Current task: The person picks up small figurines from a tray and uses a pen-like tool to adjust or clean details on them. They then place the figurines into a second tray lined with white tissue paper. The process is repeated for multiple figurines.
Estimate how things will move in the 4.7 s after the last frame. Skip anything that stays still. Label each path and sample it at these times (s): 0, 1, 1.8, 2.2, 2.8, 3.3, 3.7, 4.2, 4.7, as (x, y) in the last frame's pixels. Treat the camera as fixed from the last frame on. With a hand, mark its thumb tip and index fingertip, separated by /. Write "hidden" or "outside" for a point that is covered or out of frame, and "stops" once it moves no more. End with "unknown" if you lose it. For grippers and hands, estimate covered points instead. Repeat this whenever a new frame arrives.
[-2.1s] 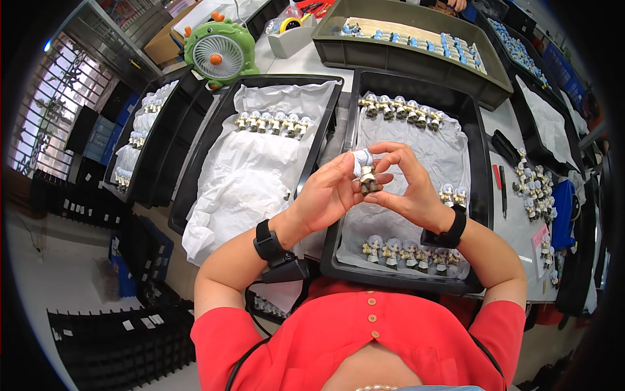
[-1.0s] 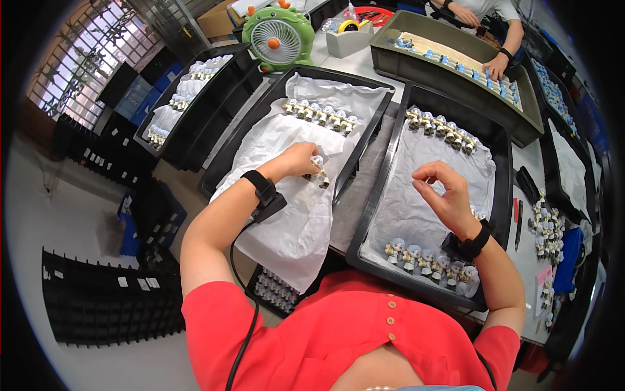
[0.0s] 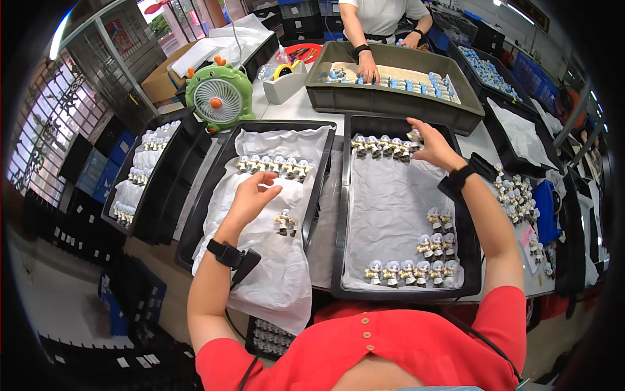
white and gold figurine: (415, 139) (377, 187) (375, 187) (375, 188) (377, 185) (377, 183) (378, 186) (376, 191) (372, 191)
left hand: (280, 188)/(275, 177) (367, 196)/(363, 173) (375, 205)/(363, 174) (373, 201)/(358, 180) (359, 188)/(357, 176) (357, 187)/(362, 174) (359, 186)/(372, 179) (366, 189)/(377, 184) (347, 178)/(378, 184)
right hand: (416, 156)/(408, 119) (371, 212)/(381, 148) (374, 209)/(374, 153) (368, 217)/(375, 159) (372, 213)/(389, 150) (371, 212)/(389, 150) (373, 208)/(391, 150) (367, 217)/(377, 161) (366, 222)/(376, 156)

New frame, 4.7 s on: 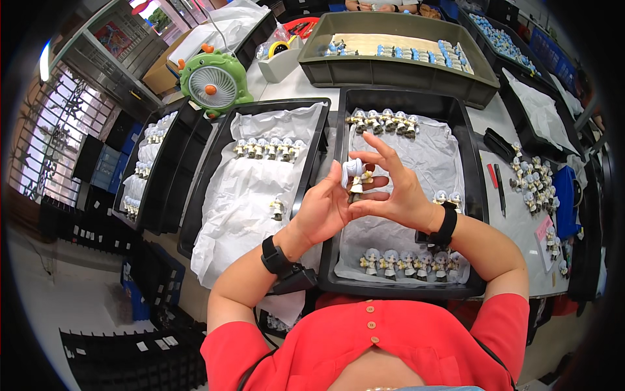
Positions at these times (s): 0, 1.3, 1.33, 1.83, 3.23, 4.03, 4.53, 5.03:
white and gold figurine: (355, 178) (257, 181) (257, 183) (277, 198) (267, 204) stops
white and gold figurine: (411, 125) (411, 125) (411, 125) (411, 125) (358, 158) (359, 172) stops
left hand: (335, 161)/(372, 166) (268, 174)/(258, 170) (269, 177)/(259, 173) (275, 197)/(272, 190) (366, 174)/(353, 131) (356, 173)/(351, 147) (346, 167)/(346, 154) (348, 165)/(363, 156)
right hand: (356, 210)/(364, 136) (370, 177)/(367, 151) (370, 178)/(367, 153) (374, 172)/(371, 159) (359, 190)/(370, 130) (360, 204)/(371, 134) (357, 203)/(369, 138) (361, 196)/(364, 138)

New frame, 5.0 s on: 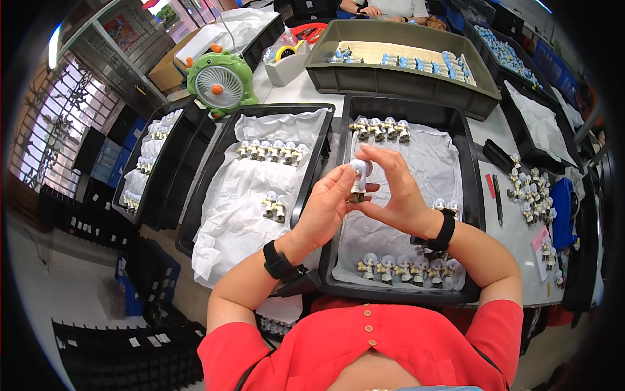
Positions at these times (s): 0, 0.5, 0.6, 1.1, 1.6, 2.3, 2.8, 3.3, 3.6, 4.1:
white and gold figurine: (358, 180) (359, 179) (358, 178) (356, 179) (316, 170) (261, 197) stops
white and gold figurine: (402, 131) (402, 131) (402, 131) (402, 131) (402, 131) (402, 131) (407, 130) (368, 143) (364, 168) (356, 184)
left hand: (350, 170)/(364, 162) (346, 167)/(369, 159) (346, 168)/(367, 157) (344, 163)/(368, 159) (318, 153)/(327, 143) (267, 192)/(263, 187) (267, 184)/(260, 173) (270, 169)/(271, 151) (353, 192)/(339, 149) (361, 186)/(354, 158)
right hand: (361, 201)/(366, 144) (359, 206)/(365, 140) (359, 205)/(364, 140) (361, 201)/(361, 161) (366, 193)/(362, 179) (376, 172)/(372, 163) (403, 144)/(406, 119) (368, 171)/(371, 110) (360, 199)/(373, 136) (354, 213)/(365, 149)

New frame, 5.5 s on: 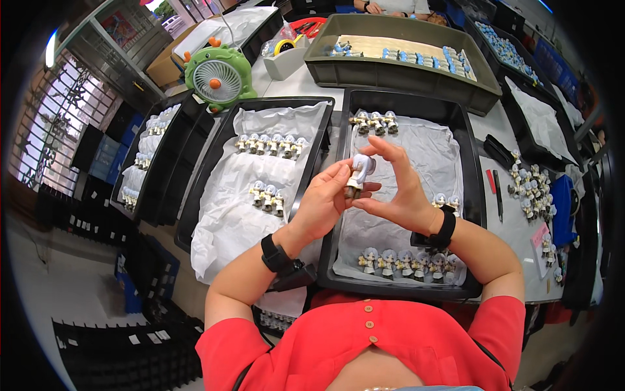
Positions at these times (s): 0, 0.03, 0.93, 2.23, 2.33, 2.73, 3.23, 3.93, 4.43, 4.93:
white and gold figurine: (358, 176) (358, 176) (358, 179) (358, 164) (342, 167) (235, 172) (250, 184) (246, 189) stops
white and gold figurine: (439, 206) (439, 206) (439, 206) (439, 206) (439, 206) (439, 206) (439, 206) (439, 206) (441, 204) (358, 173)
left hand: (343, 164)/(363, 158) (344, 164)/(365, 159) (341, 160)/(367, 157) (350, 164)/(359, 136) (340, 164)/(346, 137) (241, 173)/(237, 160) (251, 184)/(250, 172) (242, 188)/(244, 171) (366, 229)/(382, 192) (369, 191)/(359, 148)
right hand: (361, 202)/(371, 136) (361, 202)/(370, 137) (360, 204)/(359, 143) (371, 188)/(365, 150) (367, 189)/(362, 153) (369, 171)/(364, 152) (379, 159)/(375, 152) (408, 158)/(408, 148) (434, 205)/(431, 186) (367, 181)/(371, 149)

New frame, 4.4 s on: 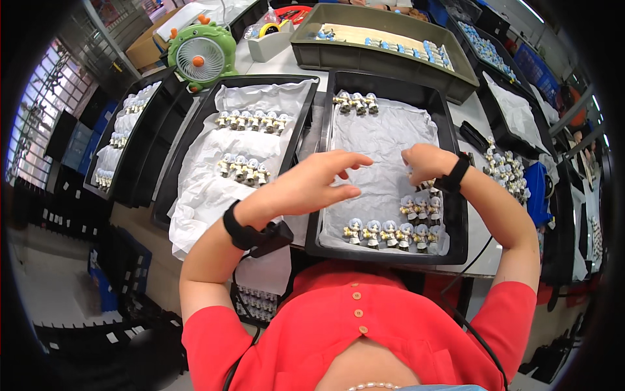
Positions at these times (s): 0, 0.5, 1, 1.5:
white and gold figurine: (422, 179) (351, 137) (345, 144) (346, 146)
left hand: (356, 195)/(371, 160) (359, 158)/(349, 120) (350, 159)/(340, 133) (353, 164)/(341, 132)
right hand: (414, 182)/(411, 165) (356, 150)/(360, 120) (345, 172)/(345, 131) (346, 175)/(346, 132)

